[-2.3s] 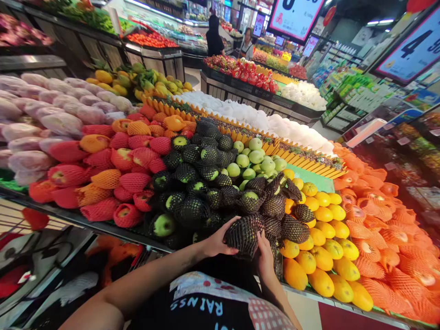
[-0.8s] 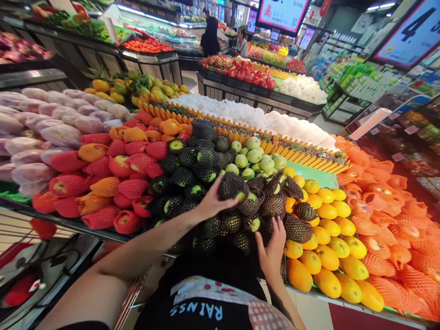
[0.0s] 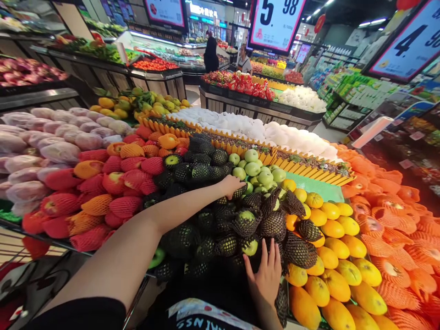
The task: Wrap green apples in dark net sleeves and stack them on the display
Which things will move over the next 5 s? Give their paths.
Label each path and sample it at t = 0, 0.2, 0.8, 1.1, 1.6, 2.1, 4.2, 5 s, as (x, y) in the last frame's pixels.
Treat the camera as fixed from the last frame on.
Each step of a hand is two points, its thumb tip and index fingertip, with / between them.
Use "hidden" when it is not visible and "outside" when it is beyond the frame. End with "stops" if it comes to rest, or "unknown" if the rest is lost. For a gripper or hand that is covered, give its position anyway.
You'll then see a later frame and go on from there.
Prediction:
green apple in dark net sleeve: (238, 190) (239, 173) (244, 184) (234, 194) (236, 191) (237, 188) (223, 144) (223, 144)
left hand: (229, 199)/(243, 184) (233, 184)/(244, 169) (233, 191)/(250, 184) (237, 196)/(241, 196) unknown

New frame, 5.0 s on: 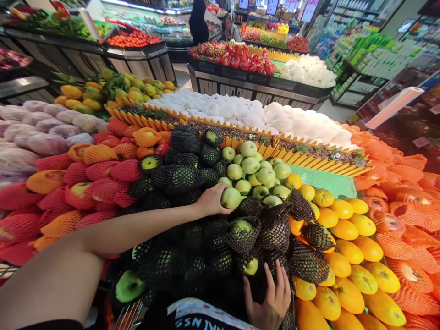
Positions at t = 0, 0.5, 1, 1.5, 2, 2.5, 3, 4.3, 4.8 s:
green apple: (230, 198) (203, 197) (182, 269) (221, 261) (215, 261) (199, 274) (200, 274) hidden outside
dark net sleeve: hidden hidden (288, 226) (290, 271) (255, 302) outside (205, 328) hidden outside
left hand: (233, 210)/(230, 190) (195, 199)/(203, 194) (168, 279)/(190, 258) (222, 277)/(222, 243) (220, 276)/(219, 257) (192, 292)/(204, 272) (189, 284)/(187, 284) (203, 321)/(206, 303) outside/(226, 322)
right hand: (249, 275)/(267, 264) (282, 279)/(285, 261) (276, 230)/(290, 211) (321, 287)/(330, 292) unknown

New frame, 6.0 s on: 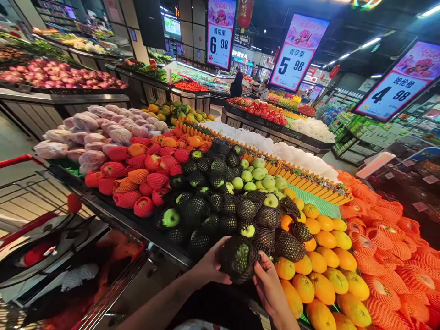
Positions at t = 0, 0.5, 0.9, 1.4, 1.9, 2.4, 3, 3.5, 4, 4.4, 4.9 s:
green apple: (238, 258) (237, 263) (233, 253) (234, 237) (243, 173) (241, 182) (239, 190) stops
dark net sleeve: (238, 258) (237, 263) (233, 253) (234, 237) (243, 173) (241, 182) (239, 190) stops
left hand: (231, 286)/(236, 241) (223, 278)/(235, 252) (223, 265)/(236, 239) (229, 247)/(239, 218) (241, 181)/(245, 166) (238, 199)/(246, 195) (243, 170)/(247, 169) (241, 184)/(242, 181) (248, 184)/(246, 181) (256, 178)/(260, 168) (246, 184)/(246, 176)
right hand: (254, 263)/(253, 256) (246, 264)/(246, 251) (225, 274)/(246, 236) (224, 252)/(250, 222) (238, 233)/(262, 217) (235, 233)/(263, 220) (239, 229)/(262, 217) (239, 228)/(262, 216) (239, 229)/(261, 217) (239, 229)/(262, 217) (242, 230)/(265, 218)

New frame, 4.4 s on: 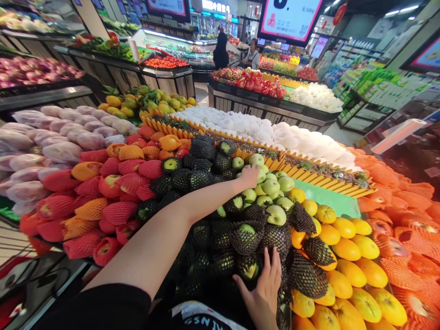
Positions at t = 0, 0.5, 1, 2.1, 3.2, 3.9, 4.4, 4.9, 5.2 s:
green apple in dark net sleeve: (277, 240) (277, 240) (277, 240) (278, 185) (241, 201) (242, 202) (234, 205) (213, 206) (215, 208)
green apple: hidden hidden hidden (231, 190) (233, 190) (227, 189) (233, 181) (192, 163) (150, 196)
left hand: (254, 183)/(258, 168) (243, 191)/(242, 180) (228, 192)/(232, 189) (241, 205)/(242, 200) (229, 207)/(232, 195) (227, 198)/(222, 184) (232, 180)/(233, 179) (176, 153)/(201, 158) (132, 187)/(161, 182)
right hand: (238, 271)/(266, 249) (241, 273)/(271, 253) (255, 232)/(267, 212) (264, 193)/(284, 177) (244, 213)/(238, 190) (248, 212)/(239, 189) (239, 217)/(229, 193) (214, 220)/(215, 192) (255, 199)/(265, 173)

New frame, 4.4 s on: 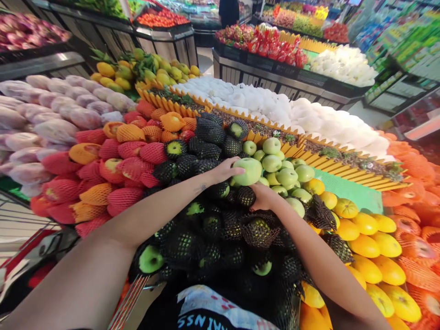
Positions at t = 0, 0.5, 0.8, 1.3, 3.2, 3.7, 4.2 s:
green apple in dark net sleeve: (245, 196) (223, 197) stops
green apple: (247, 171) (201, 150) (152, 192) (171, 329) hidden outside (176, 310)
dark net sleeve: hidden hidden hidden hidden outside (209, 309) (201, 311)
left hand: (246, 170)/(246, 168) (180, 137)/(211, 143) (127, 183)/(165, 173) (147, 314)/(194, 307) unknown
right hand: (251, 209)/(241, 183) (225, 212)/(226, 181) (280, 200)/(292, 166) (352, 284)/(348, 269) outside outside outside

